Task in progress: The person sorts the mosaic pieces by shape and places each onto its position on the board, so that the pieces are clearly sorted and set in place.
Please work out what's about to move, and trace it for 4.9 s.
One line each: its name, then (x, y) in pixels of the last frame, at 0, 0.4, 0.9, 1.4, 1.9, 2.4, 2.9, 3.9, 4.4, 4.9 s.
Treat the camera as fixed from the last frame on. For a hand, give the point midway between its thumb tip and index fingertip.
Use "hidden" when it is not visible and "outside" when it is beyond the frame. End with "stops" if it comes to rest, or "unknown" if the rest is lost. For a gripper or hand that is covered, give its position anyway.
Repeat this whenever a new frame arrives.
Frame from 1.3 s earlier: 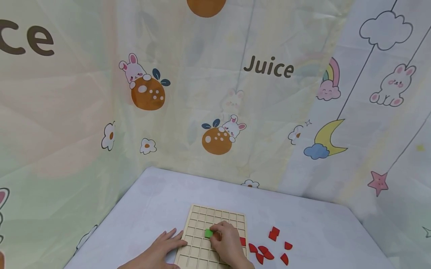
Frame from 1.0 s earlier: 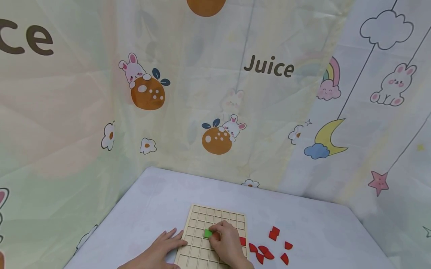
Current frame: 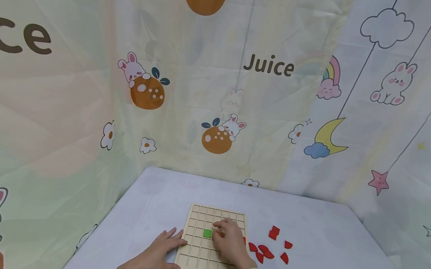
right hand: (214, 231) (223, 228) (232, 226) (239, 224) (251, 223) (261, 226) (269, 229) (275, 236) (277, 239) (273, 236)

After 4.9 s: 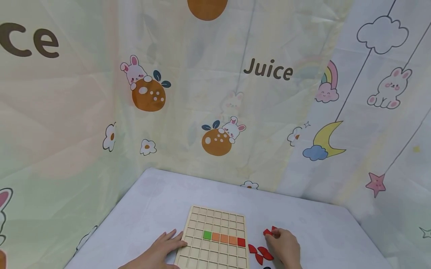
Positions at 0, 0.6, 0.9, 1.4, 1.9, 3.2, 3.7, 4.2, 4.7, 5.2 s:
red square tile: (267, 232) (255, 226) (246, 228) (236, 229) (229, 230) (208, 231) (202, 233) stops
right hand: (272, 237) (259, 230) (249, 231) (237, 231) (229, 233) (208, 233) (203, 235) stops

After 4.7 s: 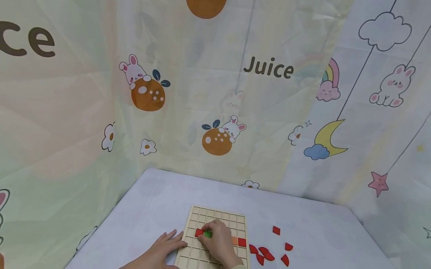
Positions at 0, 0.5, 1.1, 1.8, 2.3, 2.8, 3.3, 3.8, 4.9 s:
right hand: (200, 237) (200, 236) (213, 228) (238, 222) (254, 222) (268, 227) (278, 230) (281, 233) (277, 234)

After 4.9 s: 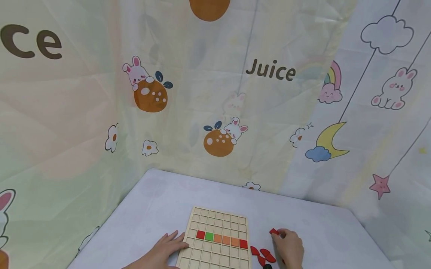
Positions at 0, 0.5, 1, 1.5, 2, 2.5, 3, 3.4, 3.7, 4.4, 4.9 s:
red square tile: (274, 232) (267, 229) (255, 226) (246, 225) (234, 226) (227, 227) (216, 229) (210, 231) (206, 232) (197, 233) (194, 232)
right hand: (279, 236) (272, 233) (259, 229) (248, 227) (236, 228) (228, 230) (216, 232) (209, 234) (206, 235) (198, 235) (195, 235)

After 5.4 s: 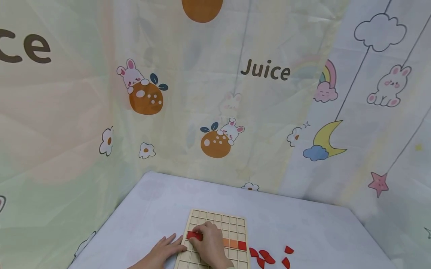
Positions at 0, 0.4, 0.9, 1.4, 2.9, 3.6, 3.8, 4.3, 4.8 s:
right hand: (191, 238) (191, 239) (192, 238) (198, 235) (237, 239) (255, 246) (258, 248) (256, 253) (253, 256)

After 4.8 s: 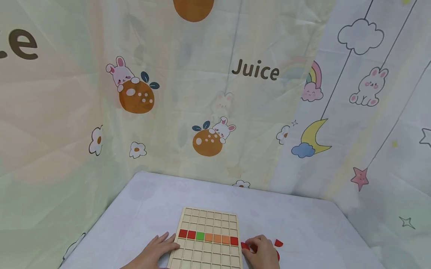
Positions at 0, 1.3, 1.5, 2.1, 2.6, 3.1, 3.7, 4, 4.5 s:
red quarter-circle tile: (245, 246) (245, 244) (244, 244) (237, 249) stops
right hand: (245, 250) (247, 247) (246, 247) (240, 251) (239, 253) (237, 253) (236, 252) (247, 249) (263, 249)

